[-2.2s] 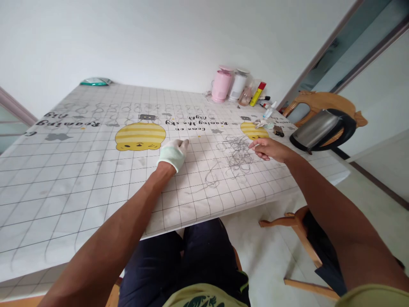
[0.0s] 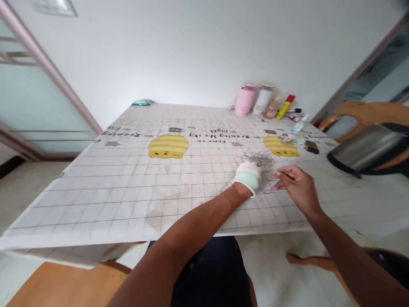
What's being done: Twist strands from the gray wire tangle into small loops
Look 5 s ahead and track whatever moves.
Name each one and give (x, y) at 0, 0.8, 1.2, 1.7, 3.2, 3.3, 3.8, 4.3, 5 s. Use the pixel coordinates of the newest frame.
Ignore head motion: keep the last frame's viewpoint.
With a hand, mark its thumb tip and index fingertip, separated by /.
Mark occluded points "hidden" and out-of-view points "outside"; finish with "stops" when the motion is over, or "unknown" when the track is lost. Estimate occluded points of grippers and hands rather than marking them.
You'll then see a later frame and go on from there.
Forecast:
thin gray wire strand: (271, 177) (269, 151) (207, 151) (199, 151) (200, 156) (199, 157) (201, 156) (200, 156) (195, 155)
left hand: (260, 173)/(258, 175) (258, 145)/(259, 155) (205, 148)/(211, 150) (194, 143)/(199, 148) (197, 155)/(201, 152) (196, 157)/(201, 154) (198, 155)/(201, 152) (198, 154)/(198, 161) (195, 152)/(194, 157)
right hand: (273, 172)/(277, 172) (275, 146)/(274, 144) (210, 163)/(203, 160) (198, 152)/(200, 155) (203, 155)/(200, 160) (203, 156)/(199, 162) (203, 155)/(200, 160) (199, 156)/(198, 163) (198, 153)/(195, 157)

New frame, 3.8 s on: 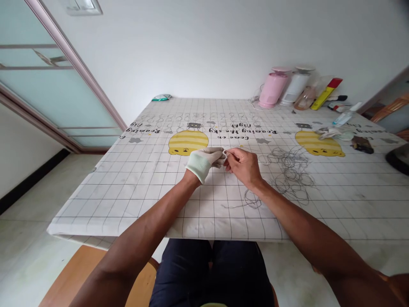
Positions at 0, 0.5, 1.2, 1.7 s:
left hand: (223, 154)/(226, 151) (223, 153)/(223, 160) (219, 150)/(219, 156) (222, 159)/(220, 164)

